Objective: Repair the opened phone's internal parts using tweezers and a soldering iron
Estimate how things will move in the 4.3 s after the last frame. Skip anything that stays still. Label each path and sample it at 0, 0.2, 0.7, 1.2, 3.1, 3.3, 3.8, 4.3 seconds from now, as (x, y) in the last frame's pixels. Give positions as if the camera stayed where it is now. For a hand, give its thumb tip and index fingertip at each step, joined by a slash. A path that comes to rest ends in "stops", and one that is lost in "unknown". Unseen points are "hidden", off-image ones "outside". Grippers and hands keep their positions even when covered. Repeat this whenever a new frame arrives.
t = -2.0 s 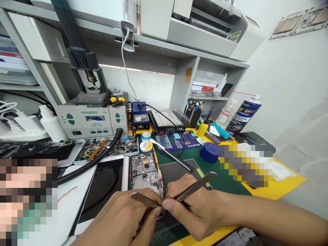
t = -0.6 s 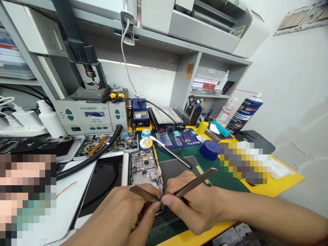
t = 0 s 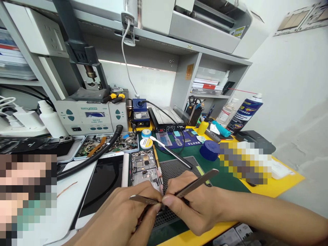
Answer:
perforated steel tweezers: (147, 200) (148, 201) (151, 196) (152, 188) hidden hidden hidden (141, 223)
perforated steel tweezers: (189, 188) (189, 186) (188, 185) (187, 184) (195, 189) (190, 186) (201, 195) (202, 195)
left hand: (156, 204)/(163, 216) (156, 201)/(162, 213) (158, 201)/(161, 216) (158, 199)/(166, 205) unknown
right hand: (167, 204)/(187, 212) (167, 202)/(187, 209) (167, 202)/(185, 208) (164, 198)/(179, 211) (167, 208)/(185, 206) (166, 199)/(181, 207) (168, 208)/(175, 213) (170, 208)/(175, 213)

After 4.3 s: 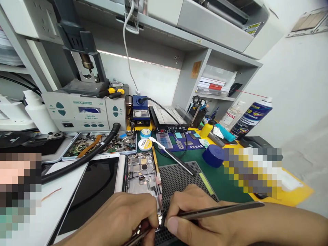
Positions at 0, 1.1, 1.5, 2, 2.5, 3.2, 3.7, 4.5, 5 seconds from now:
perforated steel tweezers: (134, 240) (128, 243) (129, 242) (124, 242) (116, 241) (108, 234) (105, 231) (110, 227) (112, 235)
perforated steel tweezers: (209, 213) (207, 216) (210, 218) (203, 198) (195, 187) (196, 178) (193, 179) (191, 188) (191, 188)
left hand: (141, 241)/(144, 233) (145, 230)/(148, 236) (145, 228)/(147, 237) (146, 226)/(145, 236) (138, 223)/(142, 234) (147, 219)/(148, 229) (141, 218)/(149, 219) (147, 208)/(157, 226) (143, 220)/(150, 232)
right hand: (170, 228)/(176, 233) (171, 233)/(177, 237) (172, 237)/(184, 239) (174, 202)/(173, 230) (166, 212)/(166, 197) (170, 196)/(167, 190) (163, 214)/(168, 201) (160, 233)/(166, 221) (159, 233)/(167, 221)

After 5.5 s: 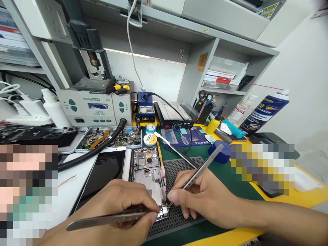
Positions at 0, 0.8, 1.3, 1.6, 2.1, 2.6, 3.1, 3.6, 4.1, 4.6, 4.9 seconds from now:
perforated steel tweezers: (118, 218) (117, 213) (114, 213) (116, 212) (117, 212) (119, 209) (123, 201) (125, 192) stops
perforated steel tweezers: (194, 178) (191, 171) (191, 170) (191, 170) (191, 170) (190, 170) (192, 173) (190, 171) stops
left hand: (149, 208)/(155, 221) (155, 201)/(165, 213) (153, 197)/(163, 212) (152, 196)/(163, 212) (155, 202)/(166, 202) (155, 202)/(159, 200) (164, 202)/(161, 204) (161, 193)/(164, 198) (158, 191)/(161, 199) (158, 194)/(161, 203) (161, 195)/(162, 202)
right hand: (164, 205)/(175, 203) (163, 192)/(178, 199) (163, 193)/(178, 199) (164, 194)/(177, 199) (164, 192)/(178, 199) (164, 194)/(177, 200) (164, 194)/(171, 194) (165, 187)/(172, 193) (165, 184)/(173, 193) stops

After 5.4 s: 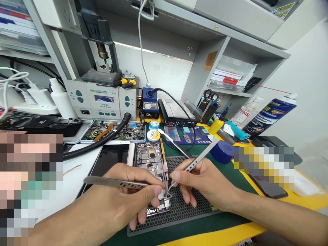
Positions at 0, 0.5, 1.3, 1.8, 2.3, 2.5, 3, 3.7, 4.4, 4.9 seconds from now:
perforated steel tweezers: (129, 185) (128, 185) (131, 186) (131, 185) (132, 186) (132, 187) (131, 188) (131, 185) (136, 178) (132, 176)
left hand: (158, 184)/(161, 194) (162, 185)/(162, 195) (161, 185)/(162, 193) (162, 184)/(163, 194) (163, 184)/(163, 194) (164, 185)/(163, 196) (164, 187)/(164, 197) (172, 185)/(166, 195) (166, 183)/(162, 199) (166, 177)/(163, 191)

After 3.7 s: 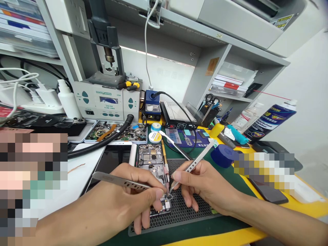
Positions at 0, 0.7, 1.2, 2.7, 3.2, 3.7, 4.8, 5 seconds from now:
perforated steel tweezers: (134, 185) (138, 179) (134, 177) (141, 192) stops
left hand: (173, 186)/(167, 196) (168, 184)/(163, 200) (167, 179)/(164, 192) (173, 200)/(170, 203) (173, 201)/(171, 204) (177, 203)/(172, 203) (169, 198)/(169, 203) unknown
right hand: (171, 176)/(175, 186) (170, 185)/(175, 187) (172, 177)/(176, 188) (168, 178)/(176, 185) (169, 176)/(176, 188) (169, 177)/(175, 187) (170, 181)/(176, 187) (170, 182)/(176, 186)

